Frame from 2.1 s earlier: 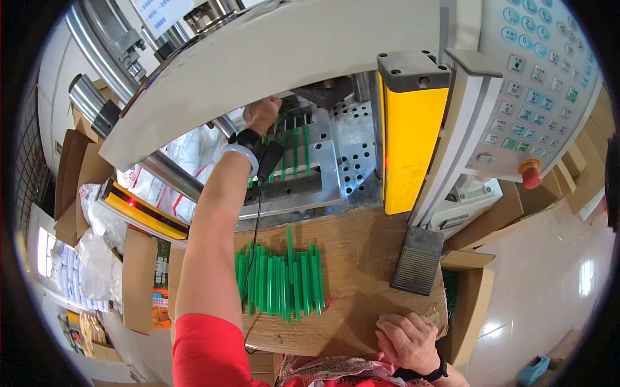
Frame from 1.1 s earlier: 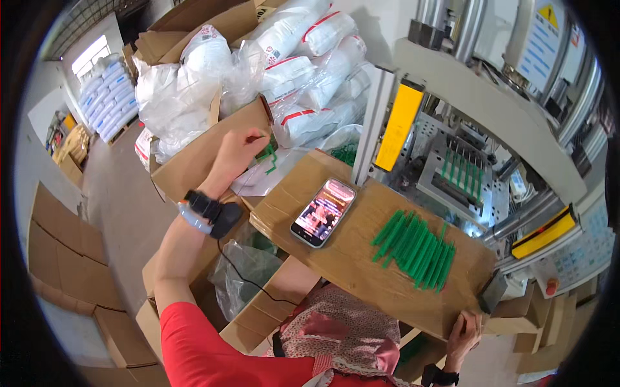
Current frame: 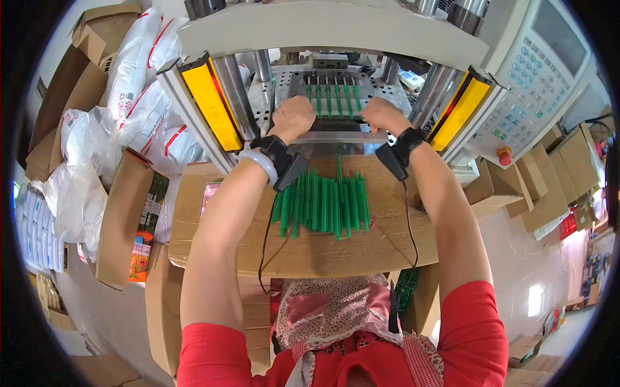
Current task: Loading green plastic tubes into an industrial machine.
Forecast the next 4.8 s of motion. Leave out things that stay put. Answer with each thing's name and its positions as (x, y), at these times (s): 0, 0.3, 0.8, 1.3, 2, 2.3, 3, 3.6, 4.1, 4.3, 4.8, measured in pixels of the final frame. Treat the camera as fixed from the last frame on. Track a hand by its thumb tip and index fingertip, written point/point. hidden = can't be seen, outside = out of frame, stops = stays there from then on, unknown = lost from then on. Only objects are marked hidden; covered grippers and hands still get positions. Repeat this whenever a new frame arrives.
bunch of green molded tubes: (333, 100) (333, 100) (328, 97) (328, 93) (465, 273) hidden hidden hidden hidden hidden hidden
small bunch of green plastic tubes: hidden hidden hidden hidden hidden hidden (279, 192) (281, 188) (272, 182) (280, 158) (318, 104)
small bunch of green plastic tubes: hidden hidden hidden hidden hidden hidden (356, 191) (361, 187) (380, 176) (372, 148) (336, 102)
left hand: (308, 113)/(308, 113) (304, 105)/(306, 103) (314, 109)/(307, 98) (325, 107)/(323, 108) (446, 284)/(445, 277) (433, 313)/(430, 304) (279, 195)/(269, 194) (284, 191)/(270, 193) (274, 187)/(267, 183) (285, 160)/(276, 165) (323, 107)/(314, 107)
right hand: (367, 118)/(369, 125) (356, 109)/(364, 112) (348, 112)/(353, 114) (336, 112)/(343, 115) (442, 290)/(440, 290) (447, 295)/(450, 294) (356, 193)/(363, 178) (369, 193)/(370, 170) (382, 182)/(383, 163) (370, 156)/(370, 140) (332, 103)/(339, 97)

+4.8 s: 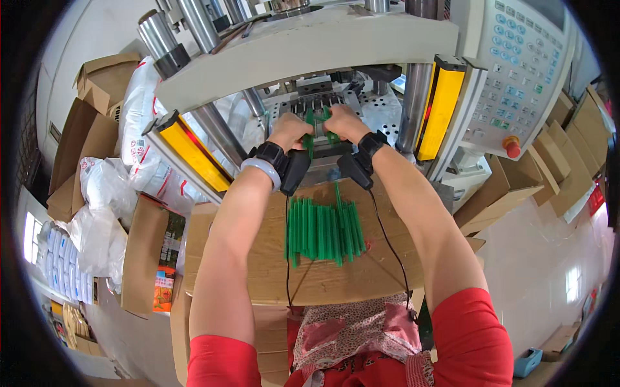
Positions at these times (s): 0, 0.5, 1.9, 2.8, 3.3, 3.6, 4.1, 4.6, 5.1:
left hand: (314, 132)/(306, 135) (297, 141)/(302, 134) (314, 129)/(303, 129) (315, 149)/(304, 148) (314, 120)/(306, 116) (315, 121)/(304, 118) (311, 118)/(305, 118) (312, 121)/(305, 118) (318, 126)/(312, 126)
right hand: (324, 127)/(331, 119) (332, 124)/(338, 118) (352, 111)/(357, 112) (344, 108)/(350, 111) (341, 112)/(348, 113) (332, 119)/(342, 122) (343, 111)/(345, 109) (342, 110)/(345, 107) (340, 122)/(343, 122)

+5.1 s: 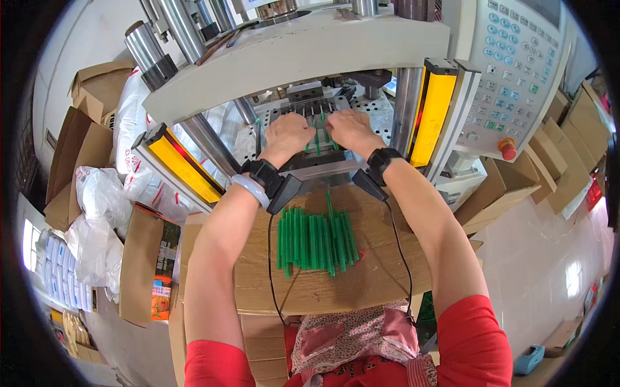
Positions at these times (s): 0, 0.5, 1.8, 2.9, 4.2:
left hand: (310, 133)/(303, 133) (310, 191)/(298, 193) (282, 276)/(278, 283) stops
right hand: (332, 128)/(335, 128) (359, 145)/(359, 141) (330, 149)/(324, 134) (347, 133)/(341, 130) (349, 129)/(348, 127)

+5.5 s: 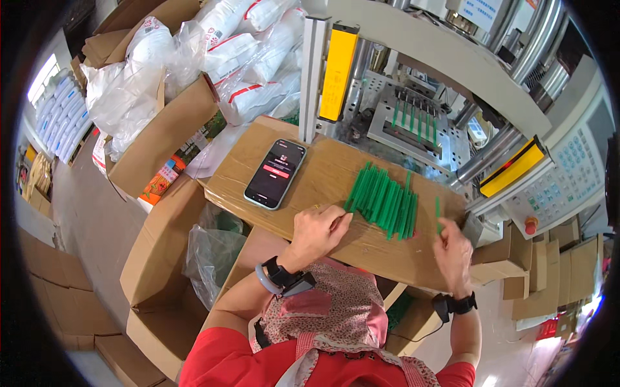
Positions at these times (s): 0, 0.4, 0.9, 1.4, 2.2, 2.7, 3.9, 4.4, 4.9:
single green plastic tube: (438, 216) (431, 231) stops
right hand: (439, 234)/(442, 220) (447, 249)/(450, 242) (468, 256)/(470, 251) (462, 256)/(466, 250) (415, 137)/(418, 114) (415, 135)/(415, 111) (406, 136)/(394, 125) (424, 144)/(421, 120) (324, 178)/(306, 166)

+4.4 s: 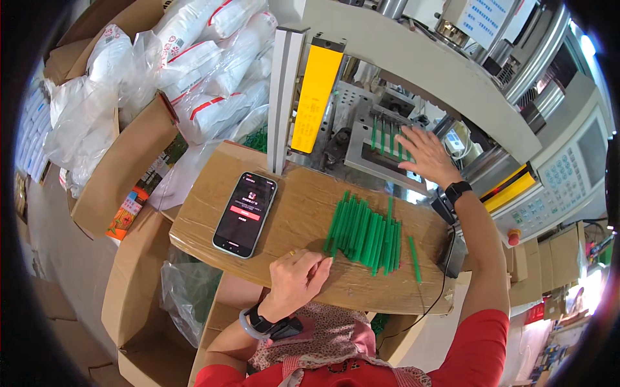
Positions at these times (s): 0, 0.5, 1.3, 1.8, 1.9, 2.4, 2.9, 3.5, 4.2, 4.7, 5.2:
left hand: (329, 259)/(321, 264) (329, 255)/(320, 258) (333, 257)/(326, 258) (325, 256)/(317, 261) (326, 255)/(317, 260) (323, 254)/(315, 259) (323, 255)/(314, 260) (325, 255)/(315, 260) (327, 252)/(317, 257) (309, 295)/(303, 296) (240, 259)/(246, 262)
right hand: (403, 162)/(400, 136) (299, 218)/(277, 207) (405, 190)/(401, 172) (415, 166)/(422, 160) (416, 164)/(423, 159) (407, 163)/(420, 155) (397, 159)/(413, 150) (378, 151)/(396, 138) (371, 141)/(393, 132) (387, 330)/(386, 323) (416, 303)/(410, 301)

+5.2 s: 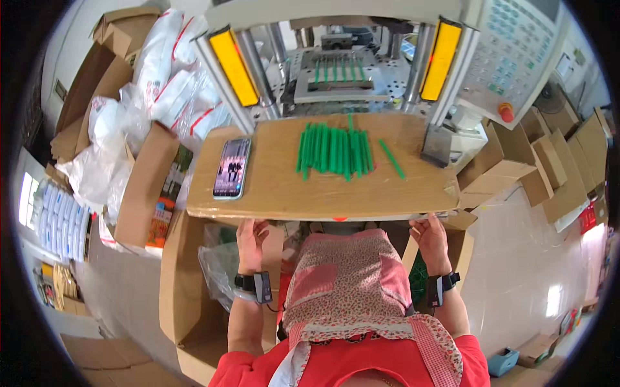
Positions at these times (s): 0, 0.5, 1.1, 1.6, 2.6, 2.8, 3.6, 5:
left hand: (249, 216)/(256, 218) (251, 215)/(256, 218) (257, 219)/(258, 219) (260, 219)/(263, 219) (257, 213)/(262, 216) (267, 219)/(272, 225) (286, 178)/(284, 186) (282, 169)/(282, 178)
right hand: (432, 214)/(425, 214) (416, 220)/(412, 217) (366, 83)/(372, 79) (387, 188)/(398, 188) (430, 210)/(419, 211) (420, 214)/(411, 221) (432, 174)/(434, 186) unknown

